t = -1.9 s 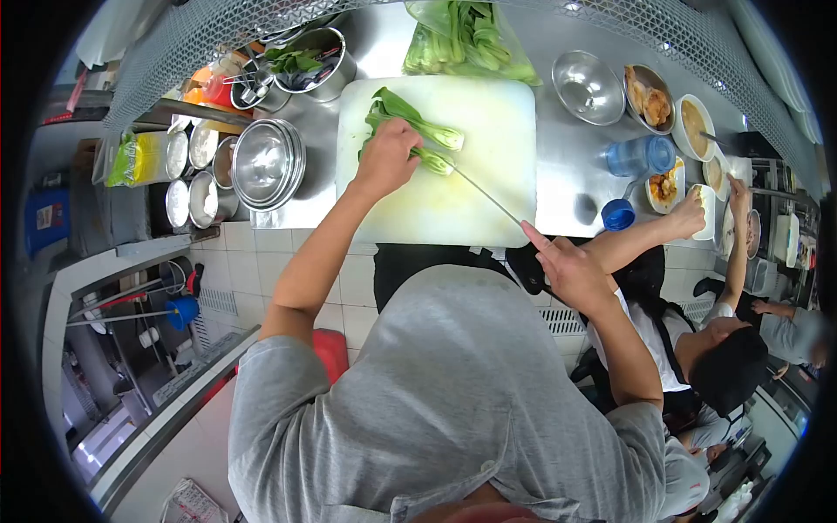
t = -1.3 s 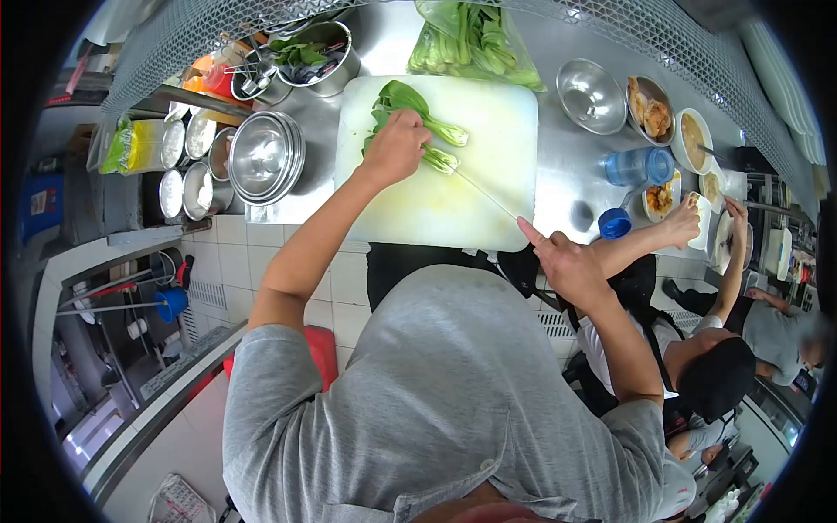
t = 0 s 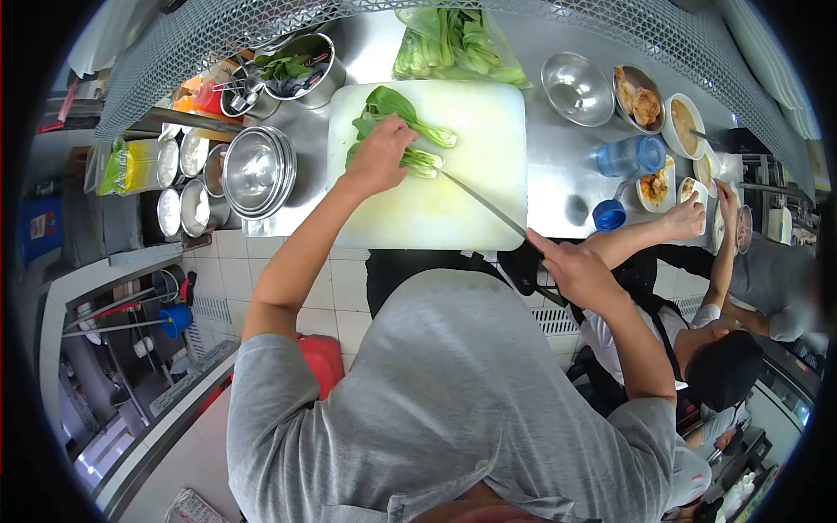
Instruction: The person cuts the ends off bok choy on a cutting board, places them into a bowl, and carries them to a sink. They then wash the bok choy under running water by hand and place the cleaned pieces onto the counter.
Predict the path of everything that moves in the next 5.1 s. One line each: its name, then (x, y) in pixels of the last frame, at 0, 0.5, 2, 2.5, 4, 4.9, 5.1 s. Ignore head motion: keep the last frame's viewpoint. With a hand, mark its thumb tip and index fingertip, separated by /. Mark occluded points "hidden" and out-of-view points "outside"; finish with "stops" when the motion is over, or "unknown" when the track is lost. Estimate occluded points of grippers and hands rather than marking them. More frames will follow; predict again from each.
knife with orange handle: (500, 214) (505, 187) (497, 171) (490, 172) (493, 151) (506, 160) (503, 178)
bok choy head: (399, 158) (567, 105) stops
bok choy head: (411, 119) (413, 124) (412, 127) (414, 125) (592, 112) stops
small bok choy head: hidden hidden hidden hidden hidden (434, 116) (416, 161)
left hand: (404, 159)/(413, 140) (417, 138)/(423, 132) (416, 141)/(414, 137) (413, 140)/(413, 140) (479, 45)/(486, 37) (436, 103)/(443, 99) (418, 153)/(421, 143)
right hand: (551, 264)/(532, 229) (558, 240)/(539, 204) (555, 214)/(525, 183) (549, 217)/(518, 184) (518, 209)/(516, 178) (514, 206)/(519, 182) (517, 213)/(522, 198)

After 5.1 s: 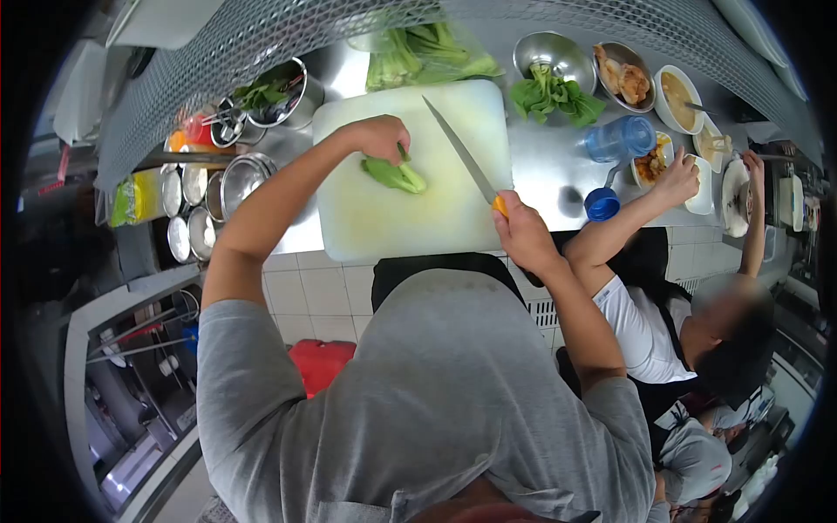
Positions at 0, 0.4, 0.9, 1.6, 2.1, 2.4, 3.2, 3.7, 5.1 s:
knife with orange handle: (480, 179) (476, 213) (468, 217) (461, 214) (462, 214) (462, 214) (460, 212) (478, 222) (500, 223)
small bok choy head: (395, 171) (396, 169) (395, 171) (397, 170) (397, 170) (397, 171) (398, 171) (400, 170) (554, 93)
left hand: (395, 163)/(399, 152) (396, 181)/(400, 166) (395, 182)/(399, 166) (395, 183)/(400, 165) (395, 183)/(401, 165) (395, 183)/(401, 165) (395, 183)/(402, 165) (392, 183)/(401, 166) (428, 39)/(437, 30)
right hand: (498, 213)/(503, 197) (514, 257)/(502, 220) (519, 264)/(497, 227) (519, 266)/(493, 230) unknown

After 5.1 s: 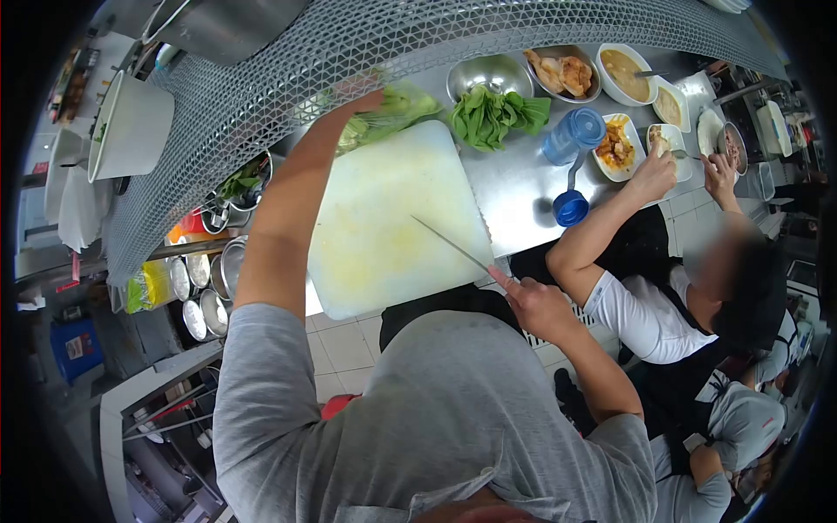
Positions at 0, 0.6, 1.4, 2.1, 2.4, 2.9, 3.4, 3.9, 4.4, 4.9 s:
knife with orange handle: (468, 255) (465, 254) (461, 248) (465, 251) (466, 239) (443, 247) (439, 252) (451, 238) (463, 241) (426, 260)
left hand: (367, 96)/(374, 85) (303, 114)/(307, 101) (356, 95)/(359, 83) (341, 98)/(350, 80) (355, 214)/(369, 205) (358, 224)/(359, 207) (357, 230)/(359, 212) (356, 100)/(359, 90) (364, 84)/(367, 77) (313, 121)/(317, 102)
right hand: (515, 300)/(495, 268) (511, 299)/(493, 266) (505, 297)/(487, 264) (510, 297)/(494, 264) (507, 285)/(493, 249) (490, 285)/(469, 252) (490, 287)/(465, 256) (495, 278)/(479, 249) (501, 285)/(495, 255) (480, 291)/(458, 265)

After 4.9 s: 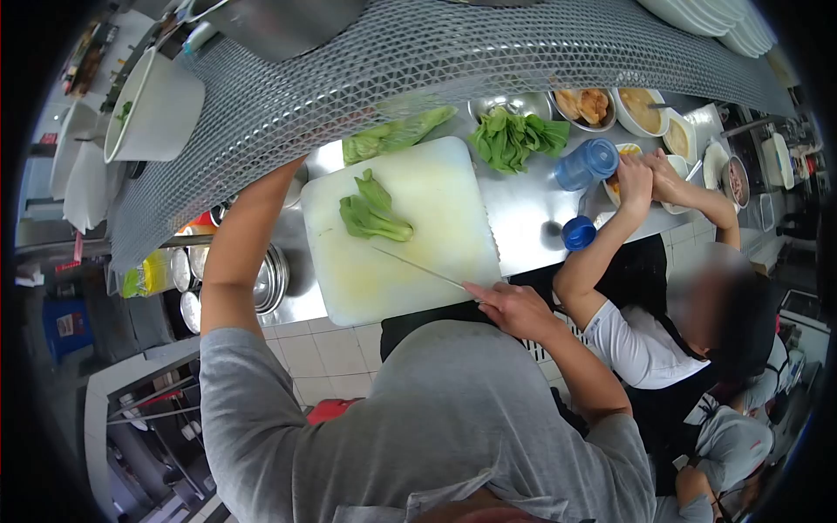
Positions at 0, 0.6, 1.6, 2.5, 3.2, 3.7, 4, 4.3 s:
knife with orange handle: (438, 276) (440, 242) (421, 274) (421, 269) (436, 275) (449, 282) (470, 272) (462, 255)
bok choy head: (374, 214) (356, 231) (362, 231) (364, 230) (364, 233) (362, 238) (357, 215) (439, 125)
left hand: (338, 127)/(343, 108) (352, 241)/(353, 228) (362, 249)/(362, 225) (364, 248)/(364, 225) (361, 255)/(363, 221) (359, 250)/(362, 227) (364, 225)/(358, 199) (457, 117)/(447, 98)
right hand: (488, 309)/(469, 283) (471, 277)/(461, 246) (474, 310)/(448, 283) (473, 303)/(446, 276) (490, 305)/(461, 279) (492, 316)/(476, 286) (508, 313)/(493, 283) (499, 304)/(487, 274)

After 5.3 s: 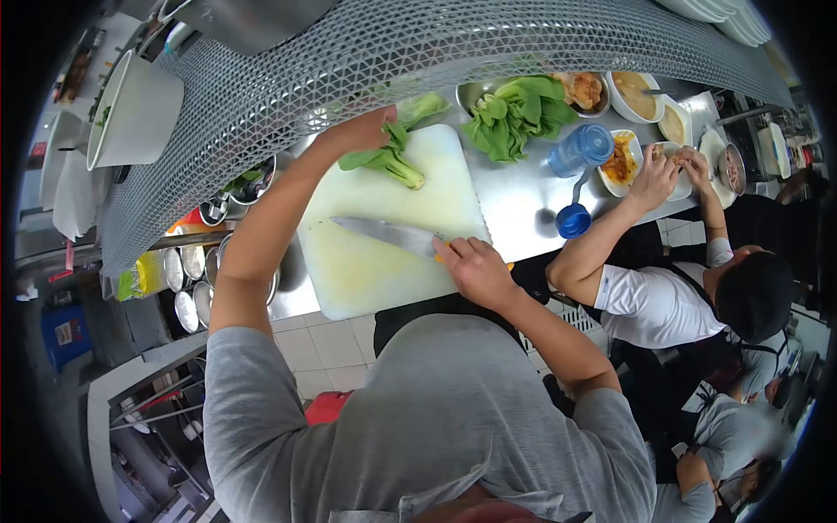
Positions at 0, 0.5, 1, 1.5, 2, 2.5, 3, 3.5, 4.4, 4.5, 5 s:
plastic bag of bok choy: (399, 111) (384, 124) (372, 123) (358, 131) (357, 135) (322, 199) (321, 210) (337, 198) (334, 222) stops
large bok choy head: (390, 161) (380, 149) (387, 130) (376, 133) hidden hidden hidden hidden hidden hidden hidden
left hand: (393, 132)/(388, 120) (323, 95)/(317, 79) (303, 92)/(307, 83) (274, 109)/(288, 95) (258, 107)/(279, 90) (288, 226)/(292, 208) (262, 232)/(256, 212) (296, 223)/(286, 220) (325, 184)/(324, 181) (333, 183)/(336, 179) (320, 201)/(321, 191)
right hand: (455, 265)/(442, 242) (397, 184)/(398, 150) (404, 91)/(412, 65) (364, 116)/(366, 95) (387, 114)/(386, 100) (346, 153)/(343, 122) (354, 196)/(338, 190) (356, 133)/(368, 115) (334, 206)/(331, 176) (332, 220)/(331, 169) (336, 214)/(325, 183)

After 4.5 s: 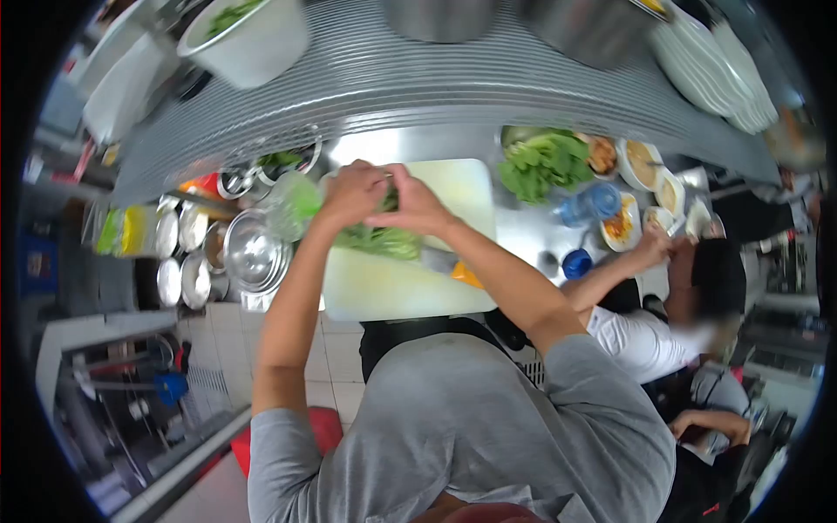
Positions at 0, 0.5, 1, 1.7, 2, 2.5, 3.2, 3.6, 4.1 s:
plastic bag of bok choy: (366, 225) (364, 227) (362, 188) (428, 355) (538, 470) (603, 510) (689, 434) (707, 404) (721, 387)
left hand: (384, 184)/(384, 182) (372, 196)/(372, 188) (309, 248)/(313, 237) (383, 323)/(420, 313) (519, 470)/(535, 452) outside/(607, 499) (685, 423)/(680, 414) (706, 404)/(701, 395) (729, 377)/(725, 373)
right hand: (376, 217)/(384, 171) (375, 215)/(370, 184) (364, 178)/(372, 163) (437, 406)/(485, 392) (470, 490)/(550, 495) (584, 515)/(603, 503) (688, 443)/(689, 428) (709, 410)/(707, 400) (722, 392)/(721, 384)

